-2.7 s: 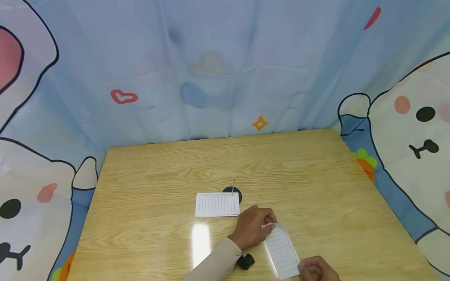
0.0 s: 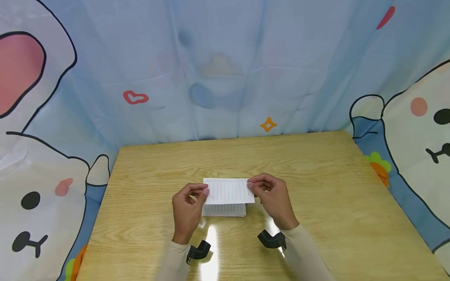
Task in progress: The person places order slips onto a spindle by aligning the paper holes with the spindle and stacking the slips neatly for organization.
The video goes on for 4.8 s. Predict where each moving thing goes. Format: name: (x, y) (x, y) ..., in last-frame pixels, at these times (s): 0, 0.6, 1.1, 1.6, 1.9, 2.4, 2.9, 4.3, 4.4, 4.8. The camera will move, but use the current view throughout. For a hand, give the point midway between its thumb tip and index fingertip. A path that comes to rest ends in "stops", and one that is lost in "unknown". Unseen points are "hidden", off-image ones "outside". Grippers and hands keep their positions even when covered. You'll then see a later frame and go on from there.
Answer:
white lined order slip: (229, 190) (226, 190) (224, 189) (224, 190) (223, 190) (223, 192) (223, 195) (225, 204) stops
left hand: (222, 186) (220, 185) (217, 185) (217, 185) (215, 185) (216, 186) (217, 189) (220, 199) stops
right hand: (260, 182) (256, 178) (255, 175) (254, 176) (253, 177) (254, 178) (253, 181) (253, 191) stops

